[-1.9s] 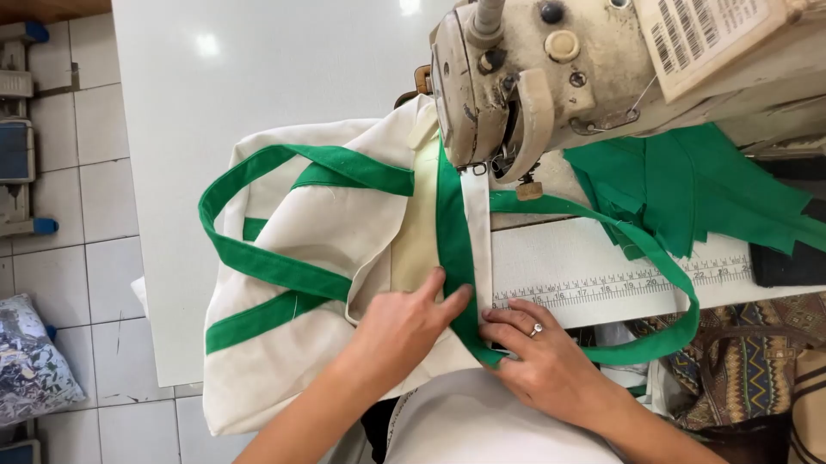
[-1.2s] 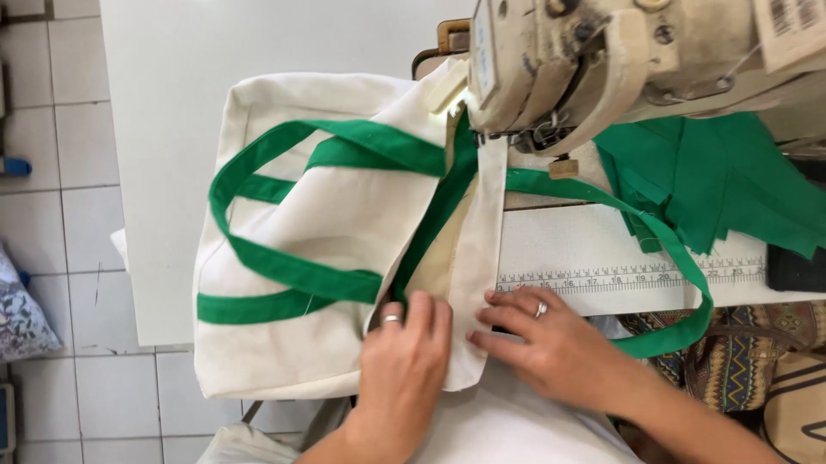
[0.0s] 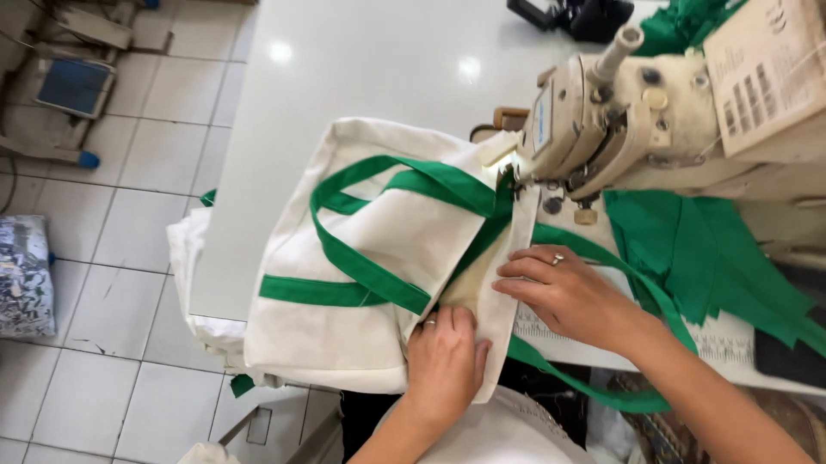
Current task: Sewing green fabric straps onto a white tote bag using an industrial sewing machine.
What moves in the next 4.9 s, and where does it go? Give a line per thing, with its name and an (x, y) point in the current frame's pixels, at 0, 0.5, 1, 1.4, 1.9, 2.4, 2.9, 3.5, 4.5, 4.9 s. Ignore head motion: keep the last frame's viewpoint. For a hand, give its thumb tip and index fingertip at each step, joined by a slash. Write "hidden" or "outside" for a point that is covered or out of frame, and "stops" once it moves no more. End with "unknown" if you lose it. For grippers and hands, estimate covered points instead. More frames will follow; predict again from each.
white tote bag with green straps: (381, 251) (376, 251) (385, 249) (388, 248) (388, 245) (387, 244) (383, 247) (389, 247) (390, 240) (393, 238)
left hand: (487, 345)/(465, 329) (502, 336)/(472, 326) (500, 328)/(485, 318) (492, 327)/(488, 330) (482, 331)/(481, 320) (496, 342)/(476, 356) (479, 342)/(470, 361) (481, 331)/(483, 328) (420, 294)/(422, 306) (450, 282)/(465, 278)
right hand: (522, 293)/(498, 286) (506, 286)/(491, 284) (508, 282)/(509, 288) (501, 277)/(510, 281) (493, 286)/(493, 270) (506, 251)/(508, 256) (491, 269)/(501, 250) (505, 343)/(486, 319) (496, 330)/(485, 316) (504, 325)/(491, 321)

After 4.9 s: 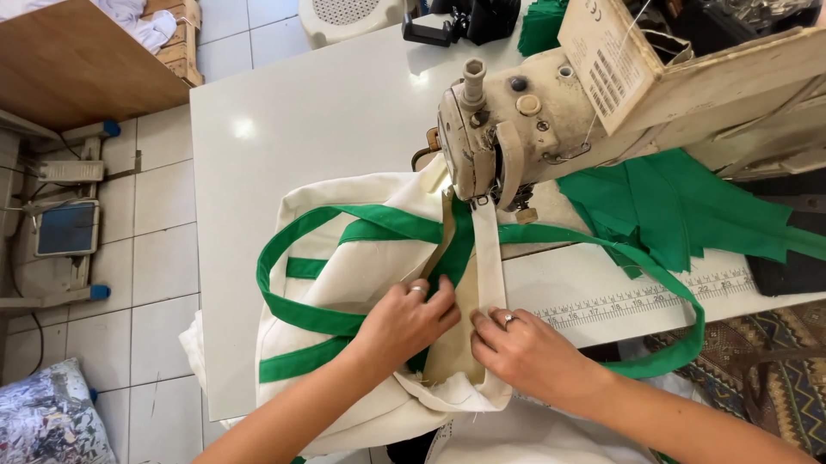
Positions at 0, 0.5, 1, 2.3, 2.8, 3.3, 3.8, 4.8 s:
left hand: (436, 310)/(449, 301) (452, 293)/(458, 290) (454, 289)/(448, 291) (452, 309)/(462, 305) (459, 284)/(461, 270) (471, 287)/(471, 272) (474, 285)/(471, 277) (468, 291)/(474, 285)
right hand: (496, 336)/(483, 336) (496, 332)/(476, 321) (489, 325)/(486, 342) (488, 323)/(488, 330) (487, 318)/(484, 326) (497, 329)/(497, 327) (497, 328)/(496, 328) (512, 322)/(501, 332)

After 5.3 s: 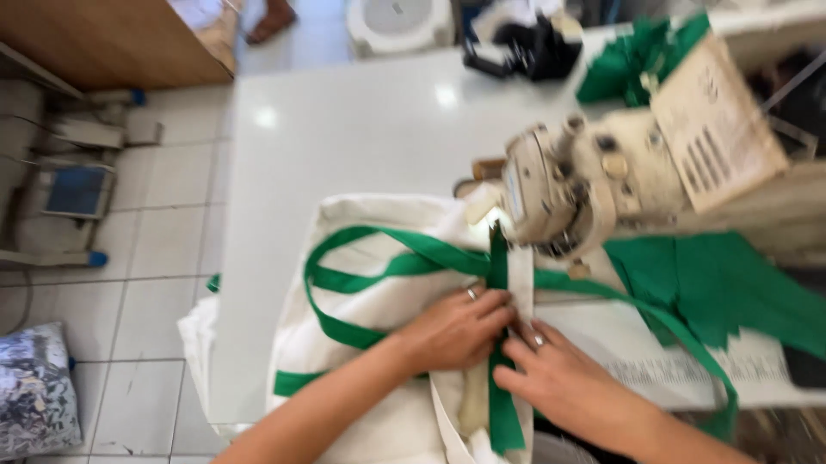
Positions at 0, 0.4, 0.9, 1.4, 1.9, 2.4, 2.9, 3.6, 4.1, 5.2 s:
white tote bag with green straps: (398, 316) (392, 313) (389, 316) (388, 322) (399, 321) (400, 314) (402, 314) (405, 310) (406, 308) (410, 299)
left hand: (496, 334)/(512, 317) (494, 343)/(518, 317) (502, 342)/(504, 335) (499, 384)/(499, 380) (503, 376)/(501, 376) (499, 379)/(503, 375) (490, 376)/(496, 373) (499, 378)/(502, 373) (501, 327)/(518, 292) (508, 328)/(521, 280)
right hand: (514, 383)/(509, 376) (509, 383)/(513, 371) (515, 384)/(508, 373) (547, 383)/(523, 381) (558, 374)/(533, 374) (525, 386)/(519, 380) (522, 374)/(515, 378) (517, 380)/(503, 363) (509, 377)/(503, 366) (526, 363)/(519, 348)

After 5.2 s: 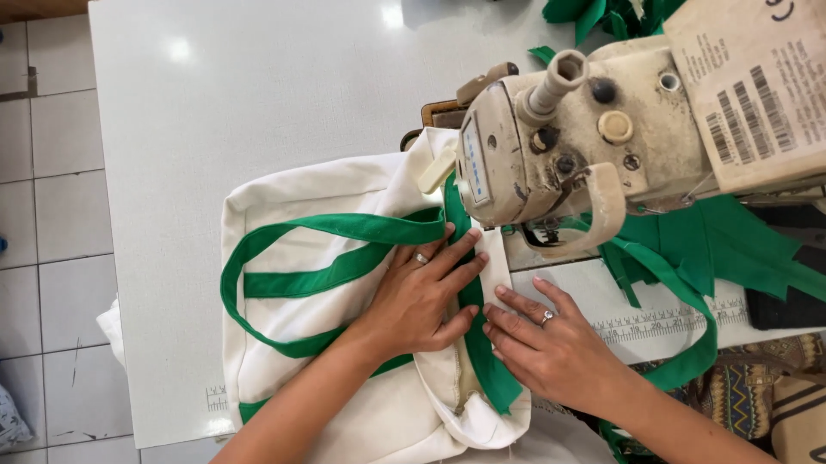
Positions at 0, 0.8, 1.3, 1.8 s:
white tote bag with green straps: (359, 290) (351, 261) (345, 238) (347, 247)
left hand: (474, 313)/(487, 257) (458, 288)/(489, 256) (442, 262)/(469, 239) (403, 180)/(390, 159)
right hand: (495, 348)/(487, 333) (491, 297)/(485, 292) (488, 279)/(482, 266) (482, 278)/(485, 271)

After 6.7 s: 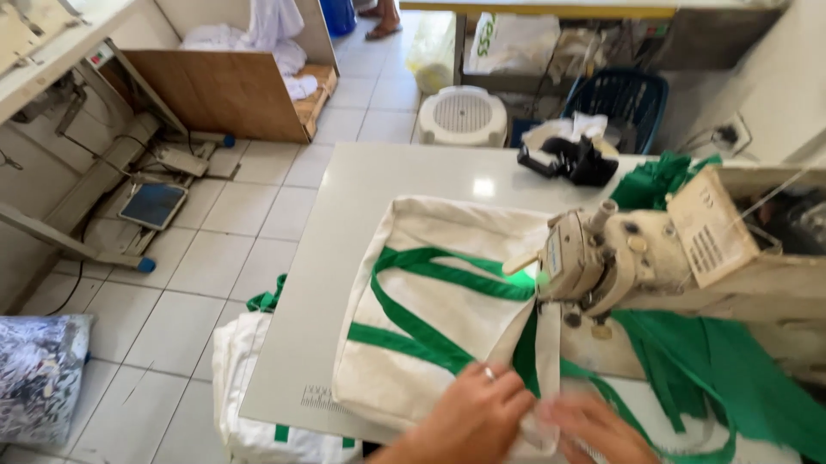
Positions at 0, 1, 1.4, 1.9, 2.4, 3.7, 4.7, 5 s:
left hand: (522, 418)/(519, 412) (526, 449)/(504, 428) (507, 408)/(477, 410) (529, 460)/(513, 453) (524, 445)/(493, 425) (505, 417)/(502, 410) (501, 436)/(505, 411) (498, 432)/(504, 413)
right hand: (562, 455)/(539, 416) (534, 446)/(510, 421) (537, 439)/(523, 430) (549, 398)/(530, 384) (526, 394)/(531, 397) (527, 454)/(533, 445) (538, 435)/(539, 433) outside

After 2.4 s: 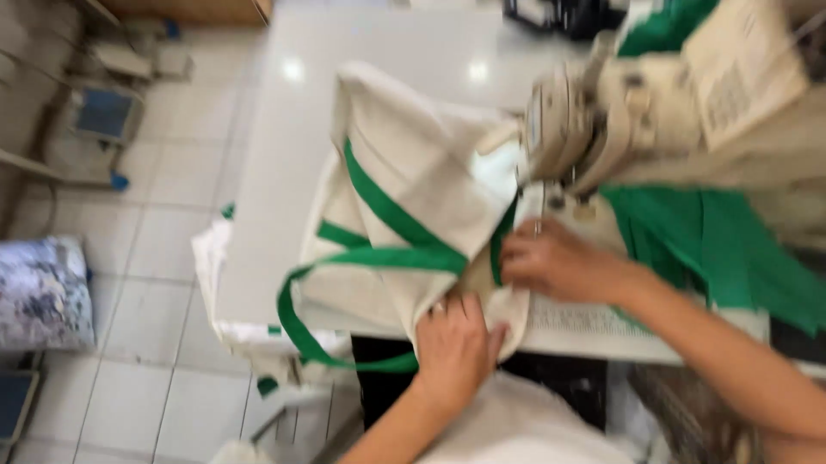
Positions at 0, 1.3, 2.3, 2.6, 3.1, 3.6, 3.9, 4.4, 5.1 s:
white tote bag with green straps: (407, 213) (423, 207) (413, 214) (413, 215) (425, 206) (418, 206) stops
left hand: (506, 327)/(475, 312) (486, 304)/(483, 297) (482, 322)/(486, 299) (479, 318)/(485, 301) (491, 325)/(481, 320) (503, 330)/(487, 306) (506, 326)/(498, 319) (506, 330)/(492, 318) (507, 336)/(490, 314)
right hand: (508, 281)/(514, 283) (506, 337)/(513, 329) (518, 319)/(520, 317) (539, 360)/(539, 361) (541, 312)/(520, 309) (520, 292)/(522, 292) (517, 307)/(500, 297) (516, 315)/(513, 314) (514, 320)/(505, 309)

